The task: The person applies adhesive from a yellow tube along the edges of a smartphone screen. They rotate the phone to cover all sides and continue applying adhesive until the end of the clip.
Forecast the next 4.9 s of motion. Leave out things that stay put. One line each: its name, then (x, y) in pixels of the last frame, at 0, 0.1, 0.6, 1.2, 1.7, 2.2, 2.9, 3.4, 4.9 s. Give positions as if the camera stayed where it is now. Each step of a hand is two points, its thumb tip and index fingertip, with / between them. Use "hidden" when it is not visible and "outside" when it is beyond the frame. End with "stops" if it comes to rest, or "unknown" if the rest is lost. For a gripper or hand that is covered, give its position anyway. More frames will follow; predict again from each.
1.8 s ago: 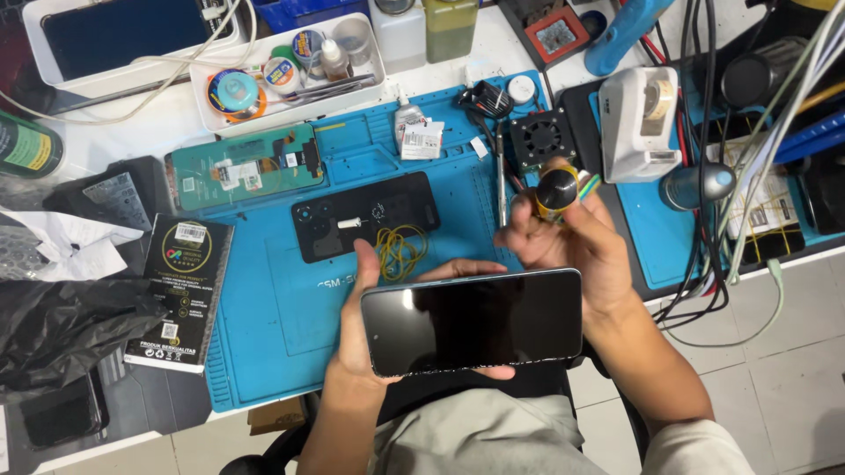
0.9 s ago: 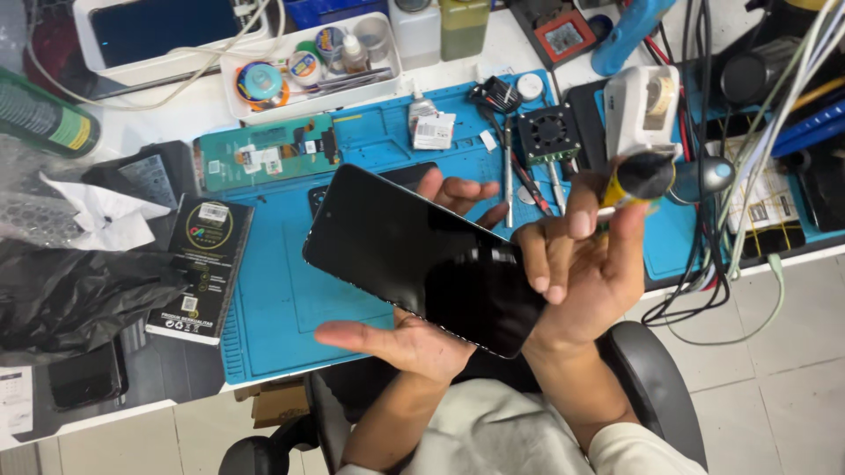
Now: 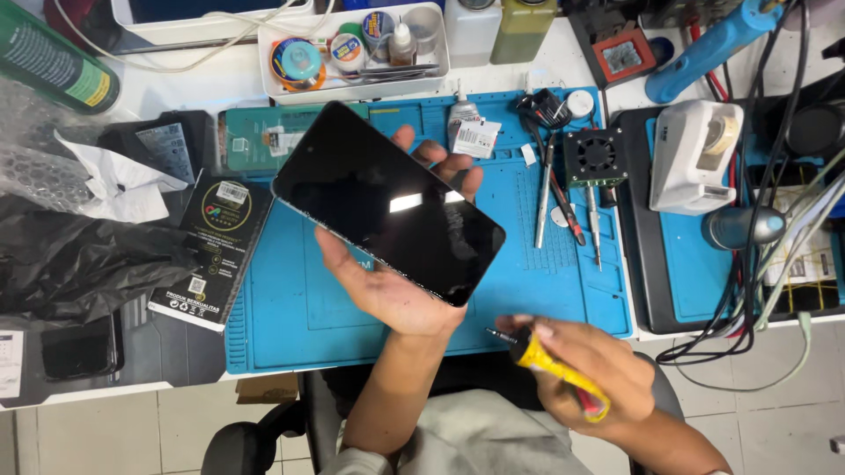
yellow adhesive tube: (560, 371) (540, 370) (519, 367) (520, 366) (518, 366) (518, 363) (527, 359) (521, 369) (523, 367)
left hand: (311, 227)/(410, 141) (310, 234)/(406, 145) (312, 237)/(411, 145) (311, 238)/(410, 145) (311, 236)/(408, 139) (311, 237)/(408, 142) (315, 226)/(424, 141) stops
right hand: (533, 353)/(539, 326) (522, 350)/(531, 330) (501, 351)/(514, 329) (500, 353)/(514, 332) (497, 354)/(510, 330) (497, 349)/(513, 328) (503, 343)/(519, 322) (500, 350)/(516, 329) (504, 349)/(521, 330)

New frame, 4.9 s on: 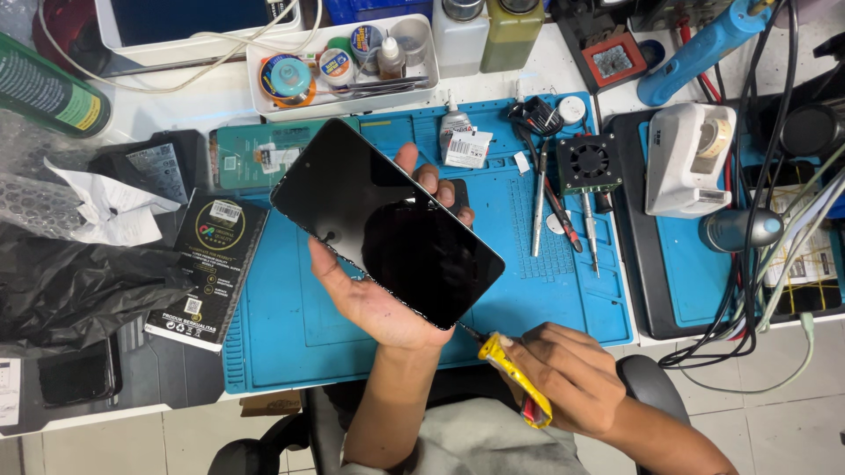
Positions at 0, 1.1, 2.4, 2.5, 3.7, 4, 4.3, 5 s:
yellow adhesive tube: (515, 375) (535, 359) (538, 358) (529, 366) (540, 352) (540, 352) (544, 349) (557, 343)
right hand: (497, 357)/(511, 337) (511, 337)/(531, 322) (518, 336)/(533, 320) (508, 353)/(524, 333) (519, 336)/(533, 320) (520, 335)/(534, 321) (526, 330)/(539, 316) (534, 322)/(550, 311)

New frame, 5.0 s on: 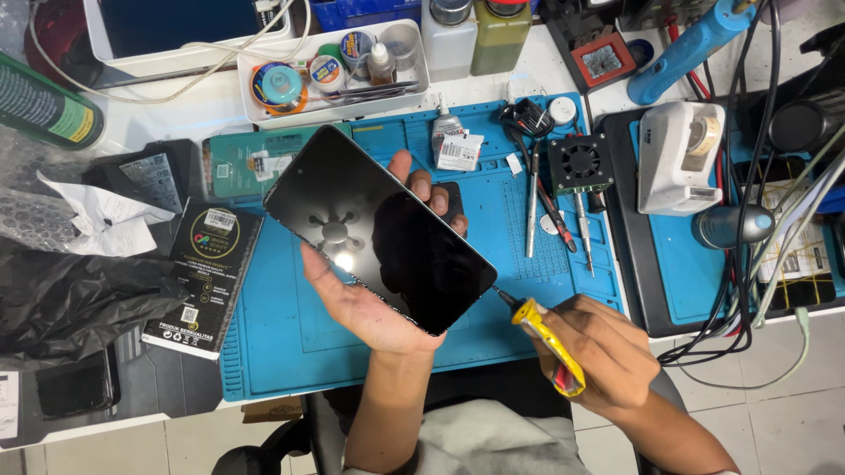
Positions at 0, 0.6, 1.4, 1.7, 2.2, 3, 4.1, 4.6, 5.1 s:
black smartphone: (380, 231) (380, 233) (381, 235) (385, 237) (440, 234) (463, 231) (453, 229) (454, 229) (460, 234)
yellow adhesive tube: (551, 342) (553, 343) (557, 342) (578, 346) (636, 335) (544, 397) (531, 398) stops
left hand: (297, 246)/(404, 162) (296, 245)/(404, 162) (300, 242)/(408, 166) (310, 240)/(416, 166) (372, 213)/(466, 182) (404, 206)/(497, 200) (390, 205)/(483, 195) (390, 206)/(487, 200) (396, 209)/(492, 201)
right hand: (528, 321)/(543, 311) (531, 321)/(546, 313) (536, 320)/(549, 310) (556, 322)/(568, 317) (616, 323)/(614, 294) (520, 383)/(516, 349) stops

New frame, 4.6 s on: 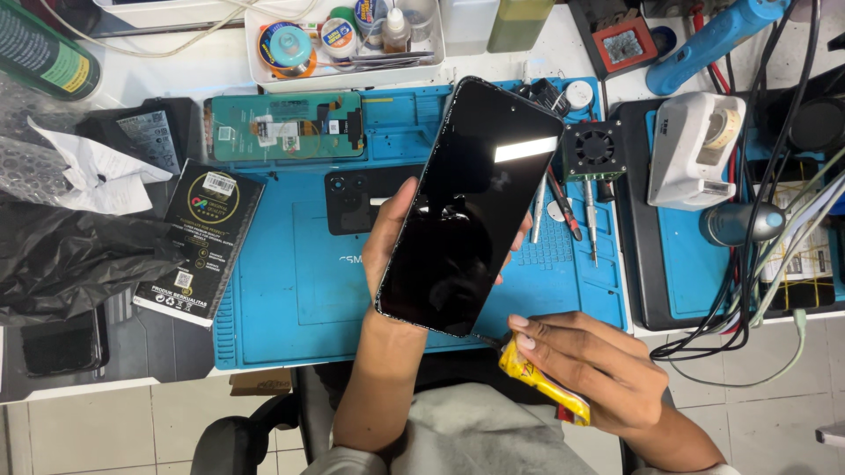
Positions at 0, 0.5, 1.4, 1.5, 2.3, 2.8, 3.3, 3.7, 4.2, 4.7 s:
black smartphone: (469, 207) (475, 212) (483, 221) (484, 222) (460, 208) stops
yellow adhesive tube: (541, 383) (545, 382) (548, 378) (547, 382) (614, 277) (643, 286) (611, 278) (589, 303) (534, 340) (525, 347)
left hand: (404, 178)/(506, 178) (410, 182)/(510, 180) (421, 188)/(514, 187) (422, 188)/(514, 187) (400, 177)/(495, 175) stops
right hand: (518, 365)/(522, 328) (521, 365)/(524, 329) (522, 364)/(530, 328) (523, 365)/(529, 330) (663, 284)/(600, 236) (657, 275)/(631, 269) (677, 287)/(588, 239) (596, 336)/(590, 273) (515, 348)/(533, 304) (503, 354)/(526, 315)

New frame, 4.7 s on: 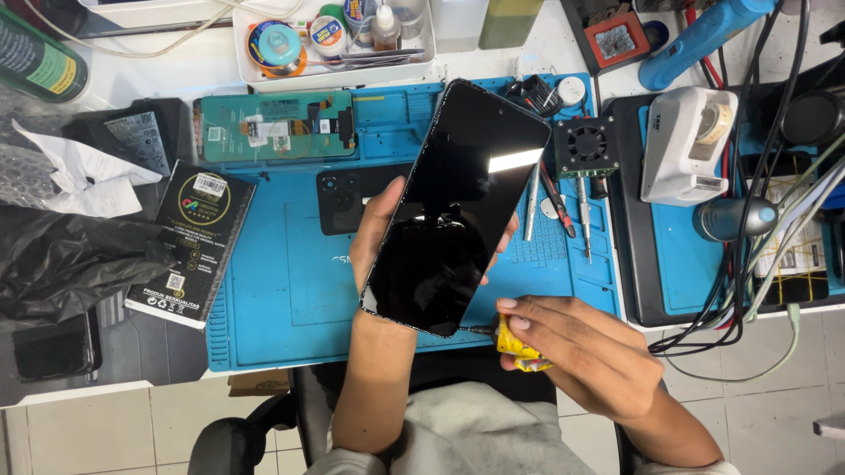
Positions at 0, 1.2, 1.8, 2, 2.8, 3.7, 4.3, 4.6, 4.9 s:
black smartphone: (456, 207) (461, 216) (465, 220) (466, 221) (467, 225) (469, 227) stops
yellow adhesive tube: (518, 343) (517, 346) (521, 342) (521, 343) (518, 348) (528, 344) (534, 339) (537, 339) (541, 336)
left hand: (393, 176)/(489, 174) (399, 184)/(491, 185) (403, 189)/(492, 189) (404, 191)/(492, 189) (404, 194)/(492, 187) (406, 194)/(496, 190) (408, 196)/(500, 192) stops
right hand: (497, 351)/(519, 311) (508, 339)/(517, 312) (510, 340)/(525, 309) (508, 338)/(525, 309) (517, 337)/(523, 314) (516, 337)/(531, 311) (519, 336)/(540, 306) (527, 336)/(545, 304) (533, 330)/(552, 302)

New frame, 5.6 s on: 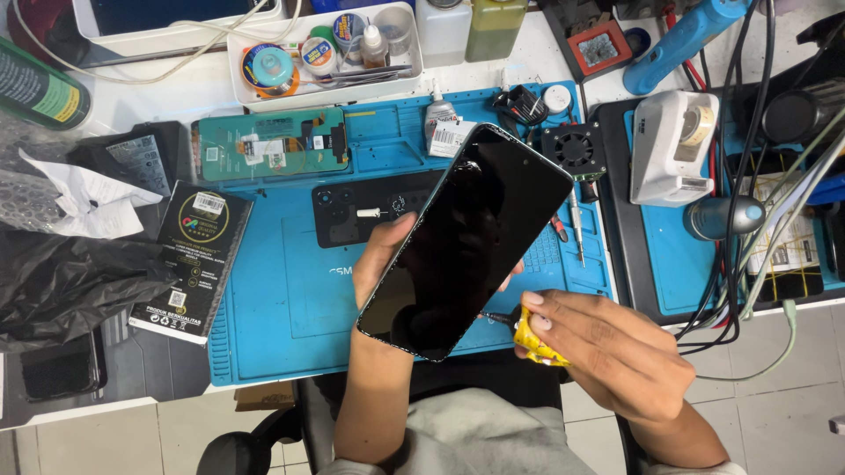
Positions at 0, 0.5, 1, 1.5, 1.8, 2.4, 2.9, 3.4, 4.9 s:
black smartphone: (465, 243) (466, 245) (466, 247) (467, 250) (467, 251) (469, 254) (469, 255) (471, 255) (469, 263)
yellow adhesive tube: (533, 339) (544, 331) (548, 327) (546, 332) (550, 330) (553, 331) (567, 321) (559, 331) (577, 325)
left hand: (404, 216)/(490, 208) (404, 217)/(491, 207) (406, 215)/(494, 206) (408, 220)/(475, 213) (408, 222)/(471, 215) (410, 226)/(466, 220) (412, 227)/(477, 223) (413, 226)/(484, 219) (413, 226)/(500, 221)
right hand: (525, 336)/(537, 305) (543, 325)/(554, 298) (545, 320)/(560, 293) (544, 326)/(557, 299) (543, 329)/(559, 299) (549, 325)/(560, 298) (553, 313)/(580, 288) (552, 323)/(566, 298) (562, 317)/(587, 292)

